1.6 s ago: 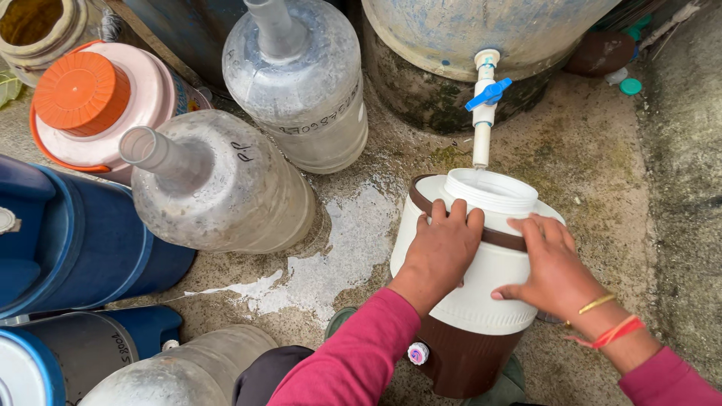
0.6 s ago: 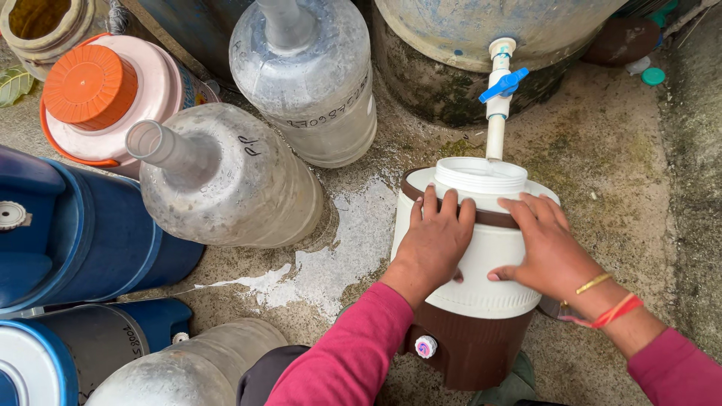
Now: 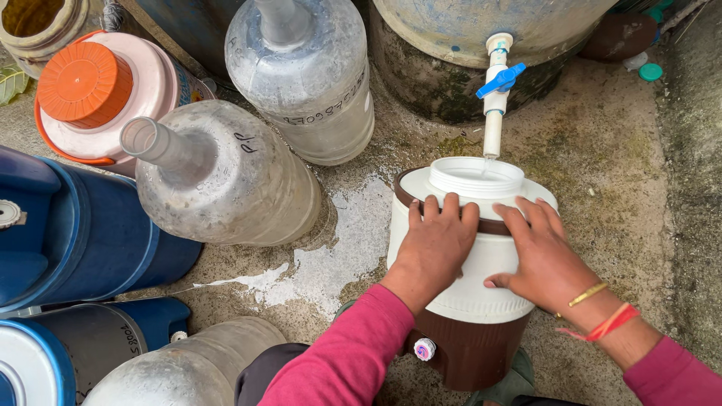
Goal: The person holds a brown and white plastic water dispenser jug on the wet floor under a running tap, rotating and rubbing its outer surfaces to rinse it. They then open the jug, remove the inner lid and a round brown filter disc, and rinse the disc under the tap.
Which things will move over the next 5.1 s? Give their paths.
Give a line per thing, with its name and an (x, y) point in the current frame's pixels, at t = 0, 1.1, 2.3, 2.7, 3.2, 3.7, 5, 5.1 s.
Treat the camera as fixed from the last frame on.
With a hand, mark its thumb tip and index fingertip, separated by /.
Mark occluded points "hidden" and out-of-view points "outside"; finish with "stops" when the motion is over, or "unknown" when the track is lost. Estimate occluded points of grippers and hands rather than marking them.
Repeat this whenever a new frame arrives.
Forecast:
left hand: (454, 266)/(462, 217) (436, 261)/(444, 198) (468, 250)/(461, 206) (477, 250)/(469, 195) (473, 253)/(471, 201) (462, 249)/(464, 196) (473, 251)/(472, 193) (471, 261)/(467, 204)
right hand: (490, 288)/(498, 205) (542, 219)/(601, 145) (488, 282)/(499, 209) (503, 275)/(524, 204) (507, 277)/(521, 206) (504, 266)/(510, 193) (505, 269)/(521, 200) (502, 281)/(517, 209)

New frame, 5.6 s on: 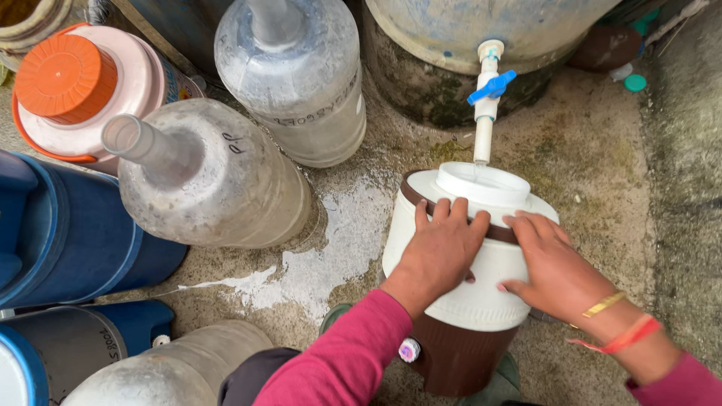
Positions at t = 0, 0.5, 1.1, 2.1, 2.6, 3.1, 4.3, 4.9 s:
brown and white water dispenser jug: (468, 276) (467, 264) (465, 264) (475, 297) (454, 259) (436, 224) (458, 259) (458, 262)
left hand: (468, 276)/(476, 218) (472, 271)/(479, 218) (476, 241)/(481, 218) (488, 270)/(475, 258) (430, 178)/(408, 173) (406, 171)/(391, 157) (409, 212)/(391, 194) (413, 216)/(395, 197)
right hand: (505, 291)/(507, 218) (509, 126)/(524, 77) (475, 95)/(494, 77) (485, 262)/(482, 264) (442, 272)/(464, 262) (468, 267)/(462, 260) (388, 280)/(396, 273) (379, 310)/(389, 304)

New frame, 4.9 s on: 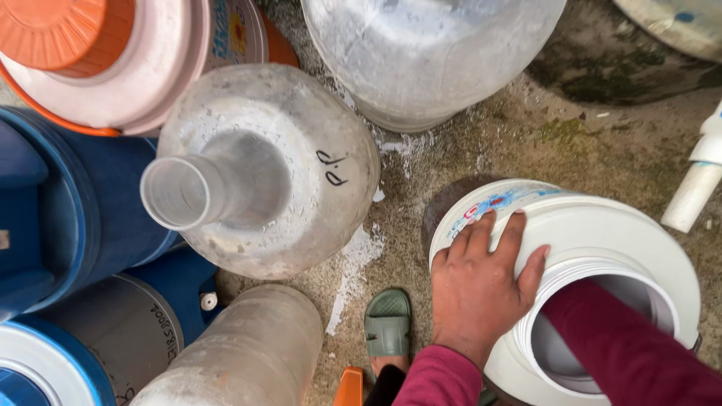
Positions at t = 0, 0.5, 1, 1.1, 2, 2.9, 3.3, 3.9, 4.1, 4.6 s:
brown and white water dispenser jug: (562, 293) (550, 280) (524, 267) (523, 261) (540, 271) (534, 262) (534, 261) (529, 262) (533, 270) (540, 268)
left hand: (541, 251)/(515, 211) (513, 226)/(488, 189) (455, 320)/(442, 255) (455, 321)/(441, 254) (423, 333)/(430, 323) (464, 342)/(450, 322) (465, 324)/(438, 306) (471, 328)/(458, 316) (481, 329)/(469, 330) (474, 301)/(437, 238)
right hand: (435, 294)/(444, 284) (498, 311)/(489, 303) (592, 397)/(552, 332) (595, 397)/(560, 331) (479, 362)/(453, 306) (540, 376)/(531, 363) (547, 384)/(544, 362) (563, 332)/(561, 349) (594, 342)/(596, 359) (641, 201)/(645, 226)

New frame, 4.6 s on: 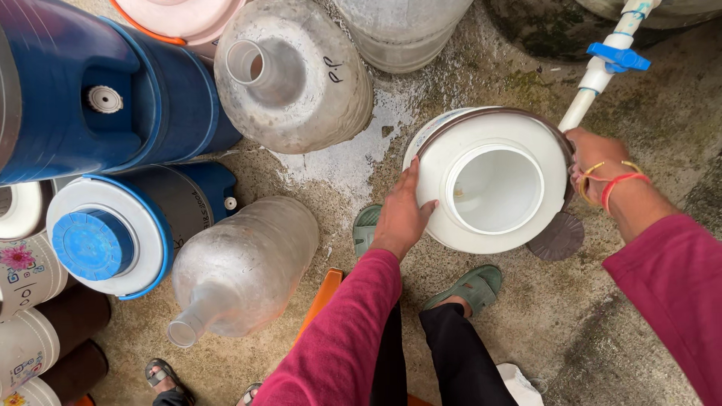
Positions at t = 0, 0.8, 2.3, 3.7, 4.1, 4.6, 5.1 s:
brown and white water dispenser jug: (487, 180) (482, 183) (477, 182) (485, 181) (486, 181) (489, 168) (503, 175)
left hand: (436, 202)/(412, 154) (432, 239)/(422, 230) (420, 257)/(431, 218) (405, 239)/(405, 233) (417, 208)/(382, 175) (416, 198)/(395, 151) (429, 172)/(437, 158)
right hand: (562, 128)/(563, 147) (534, 226)/(539, 222) (438, 297)/(434, 271) (483, 249)/(480, 228) (478, 203)/(492, 171) (472, 207)/(485, 171) (466, 226)/(482, 199)

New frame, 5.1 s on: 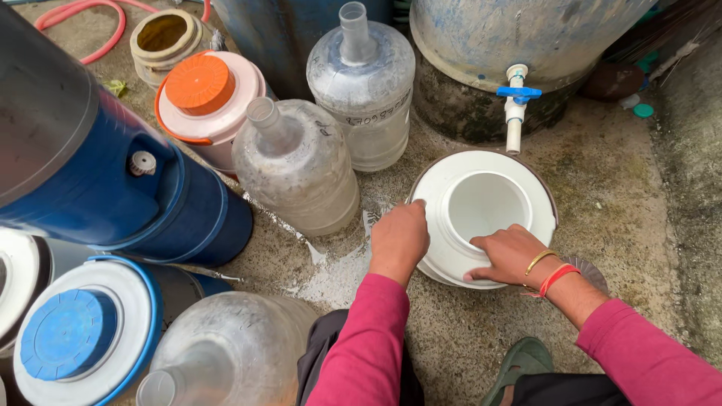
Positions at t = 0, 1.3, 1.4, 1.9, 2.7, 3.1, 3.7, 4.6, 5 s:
brown and white water dispenser jug: (483, 220) (448, 203) (455, 207) (458, 216) (461, 225) (466, 224) (461, 224) (458, 215) (459, 214)
left hand: (416, 220)/(419, 210) (425, 212)/(379, 174) (430, 213)/(381, 168) (445, 207)/(421, 154) (466, 232)/(434, 172) (467, 242)/(439, 187) (457, 217)/(430, 164) (438, 204)/(412, 154) (439, 205)/(414, 155)
right hand: (470, 275)/(475, 248) (445, 280)/(440, 244) (449, 284)/(441, 244) (447, 292)/(441, 252) (426, 230)/(429, 236) (395, 224)/(400, 232) (410, 248)/(418, 259) (468, 297)/(461, 254) (505, 277)/(485, 235)

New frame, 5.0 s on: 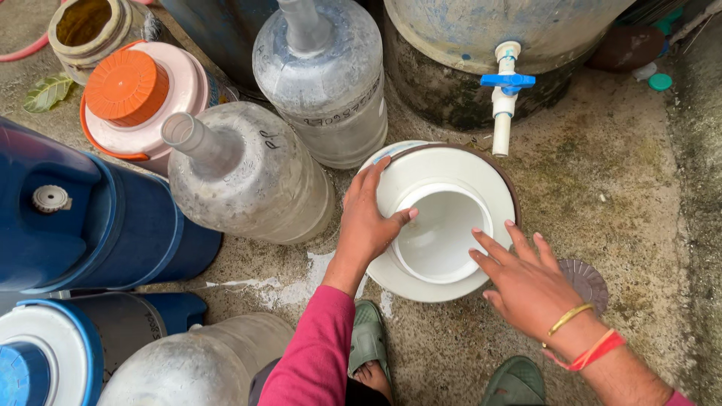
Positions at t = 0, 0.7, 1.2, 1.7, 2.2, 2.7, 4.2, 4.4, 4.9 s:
brown and white water dispenser jug: (440, 222) (440, 229) (448, 236) (447, 234) (444, 229) (433, 217) (430, 236) (437, 235) (434, 230)
left hand: (415, 216)/(384, 157) (441, 251)/(402, 171) (451, 273)/(410, 193) (447, 274)/(416, 190) (445, 260)/(415, 179) (423, 209)/(405, 161) (436, 268)/(399, 180) (439, 263)/(401, 177) (433, 242)/(393, 169)
right hand: (490, 296)/(469, 246) (467, 282)/(449, 266) (409, 247)/(399, 242) (385, 236)/(377, 228) (371, 209)/(364, 198) (460, 281)/(439, 266) (457, 252)/(462, 196) (446, 258)/(416, 224) (489, 277)/(498, 215)

